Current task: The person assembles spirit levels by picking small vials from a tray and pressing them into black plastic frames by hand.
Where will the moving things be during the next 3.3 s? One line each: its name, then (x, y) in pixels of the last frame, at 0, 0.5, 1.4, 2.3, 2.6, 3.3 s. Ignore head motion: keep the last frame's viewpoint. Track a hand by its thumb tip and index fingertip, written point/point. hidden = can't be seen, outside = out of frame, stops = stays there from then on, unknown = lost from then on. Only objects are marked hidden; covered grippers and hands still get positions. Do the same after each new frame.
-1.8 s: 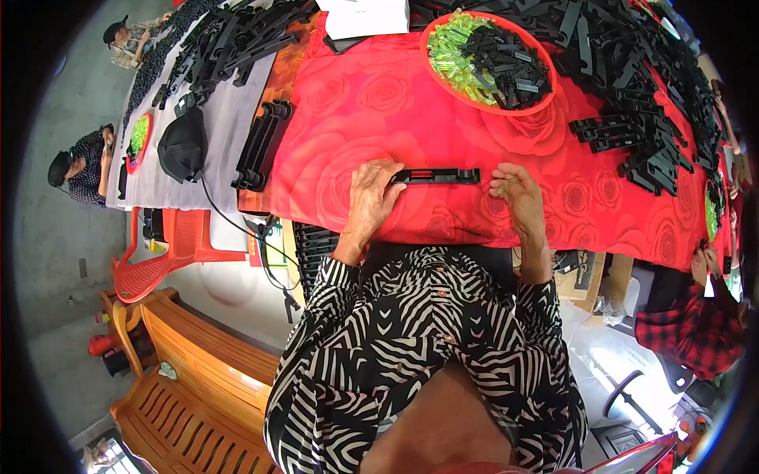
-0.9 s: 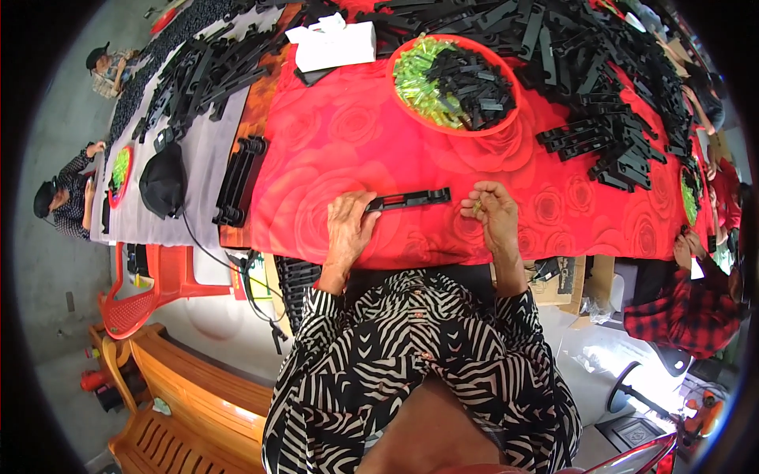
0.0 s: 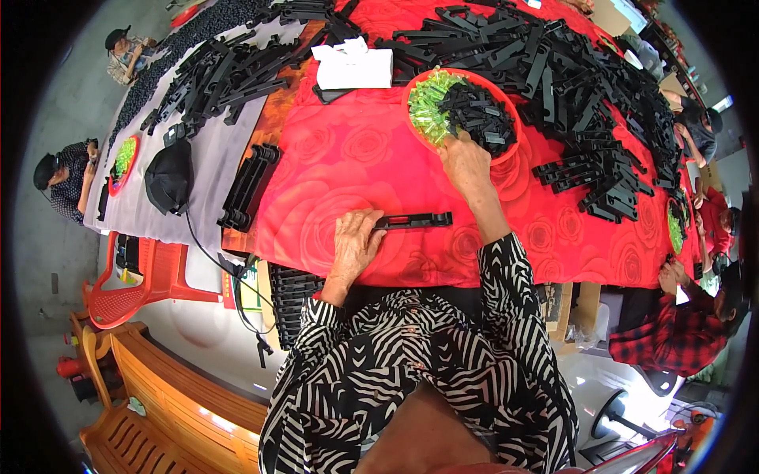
small green bubble vial: hidden (448, 135) (426, 178) hidden hidden (410, 211)
left hand: (383, 232)/(379, 212) (383, 232)/(380, 212) (379, 231)/(371, 208) (396, 224)/(390, 220) (403, 221)/(399, 215) (398, 217)/(387, 196)
right hand: (440, 150)/(449, 147) (440, 146)/(450, 146) (430, 186)/(437, 187) (417, 220)/(421, 216) (416, 216)/(418, 211) (423, 211)/(427, 209)

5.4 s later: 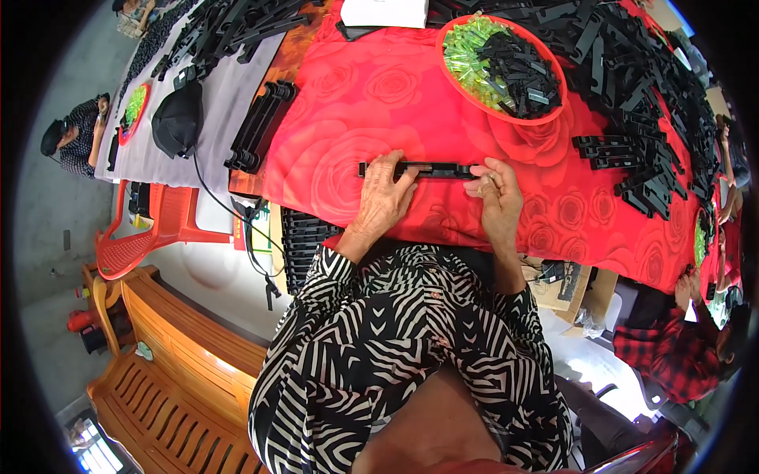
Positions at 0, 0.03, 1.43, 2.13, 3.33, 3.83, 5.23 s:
left hand: (410, 184)/(413, 165) (411, 184)/(414, 166) (409, 183)/(410, 171) (410, 184)/(411, 170) (391, 184)/(380, 158) (409, 187)/(402, 164) (420, 177)/(420, 164)
right hand: (484, 179)/(485, 160) (483, 179)/(485, 161) (432, 172)/(432, 160) (434, 171)/(434, 163) (430, 165)/(436, 154) (434, 166)/(439, 157) (433, 158)/(431, 151)

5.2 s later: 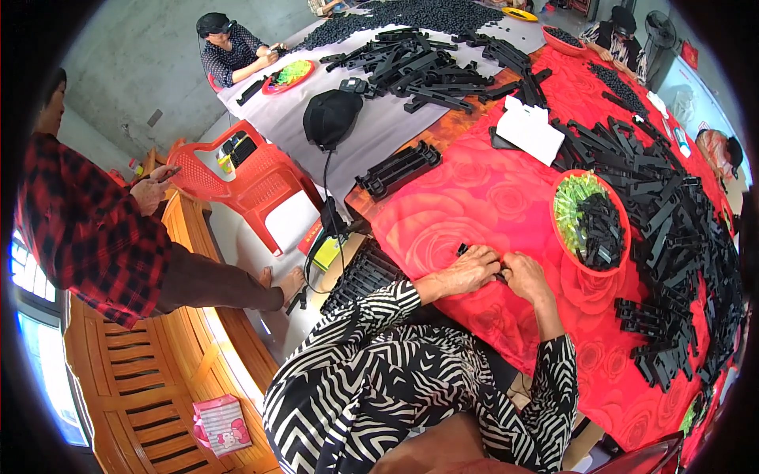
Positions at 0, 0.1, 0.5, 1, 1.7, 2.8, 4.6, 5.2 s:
left hand: (490, 282)/(495, 272) (490, 281)/(495, 271) (488, 281)/(493, 273) (478, 274)/(487, 250) (469, 274)/(478, 250) (472, 278)/(479, 261) (495, 273)/(497, 265) (501, 275)/(503, 267)
right hand: (507, 272)/(508, 266) (507, 272)/(508, 266) (503, 274)/(503, 269) (542, 296)/(542, 289) (470, 341)/(473, 335) (507, 317)/(512, 310) (498, 282)/(499, 261) (510, 231)/(509, 248)

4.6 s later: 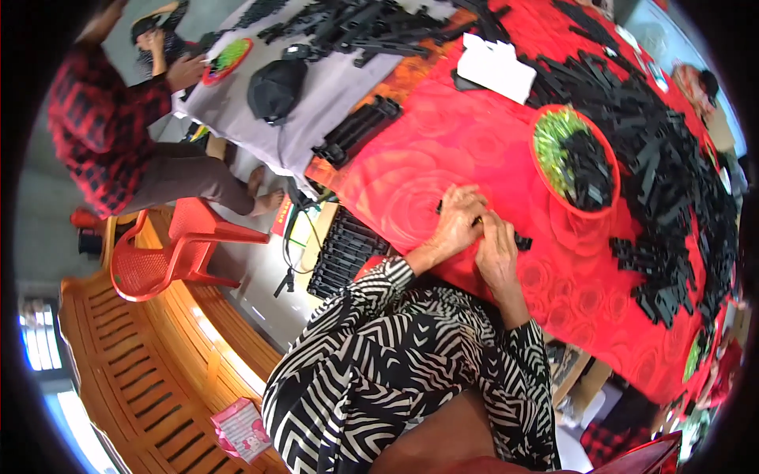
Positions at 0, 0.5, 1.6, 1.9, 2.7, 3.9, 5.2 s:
left hand: (484, 223)/(485, 215) (491, 224)/(492, 216) (494, 231)/(496, 219) (489, 234)/(491, 223) (481, 198)/(479, 194) (489, 231)/(492, 224) (473, 231)/(482, 220)
right hand: (489, 233)/(487, 211) (494, 176)/(495, 195) (495, 181)/(493, 200) (491, 184)/(489, 203) (541, 200)/(527, 211) (499, 186)/(497, 201) (590, 218)/(584, 218)

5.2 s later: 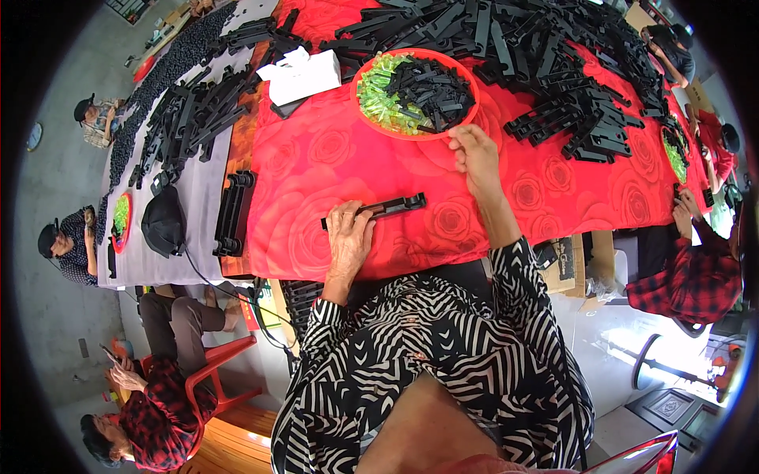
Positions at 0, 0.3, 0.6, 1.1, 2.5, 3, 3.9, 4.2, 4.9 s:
small black plastic vial cover: hidden hidden (436, 121) (403, 182) (375, 212) (373, 211) (381, 210) (380, 209) (371, 212)
left hand: (371, 223)/(369, 211) (370, 223)/(367, 212) (370, 222)/(367, 209) (376, 208)/(370, 192) (362, 232)/(353, 219) (368, 229)/(363, 217) (367, 226)/(368, 215) (368, 226)/(367, 214) (340, 232)/(338, 225)
right hand: (457, 131)/(452, 135) (437, 126)/(447, 127) (435, 128)/(445, 127) (411, 186)/(415, 187) (390, 206)/(391, 203) (386, 205)/(389, 203) (404, 194)/(405, 182) (406, 215)/(396, 202) (391, 223)/(383, 213)

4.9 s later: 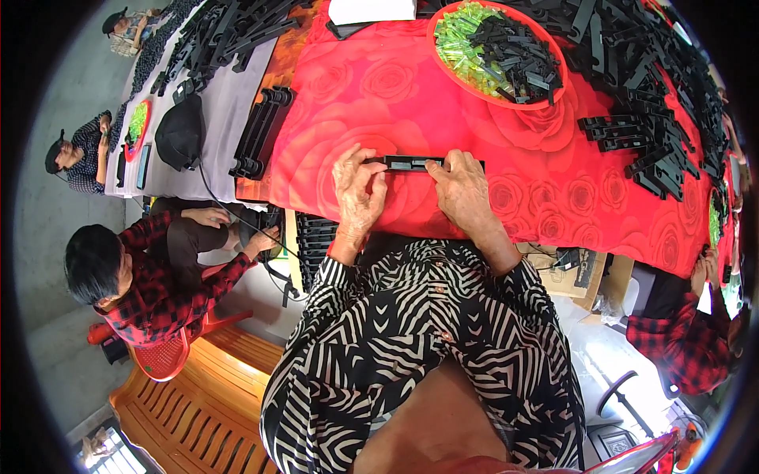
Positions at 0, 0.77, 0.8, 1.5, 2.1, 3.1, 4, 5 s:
left hand: (379, 175)/(380, 168) (403, 181)/(403, 165) (403, 181)/(403, 165) (402, 183)/(403, 166) (403, 180)/(405, 163) (402, 181)/(412, 165) (422, 176)/(426, 165) (430, 178)/(431, 166)
right hand: (438, 181)/(432, 166) (441, 182)/(435, 163) (442, 181)/(438, 163) (431, 167)/(440, 169) (434, 164)/(442, 166) (439, 178)/(441, 169) (479, 171)/(474, 152) (460, 167)/(461, 159)

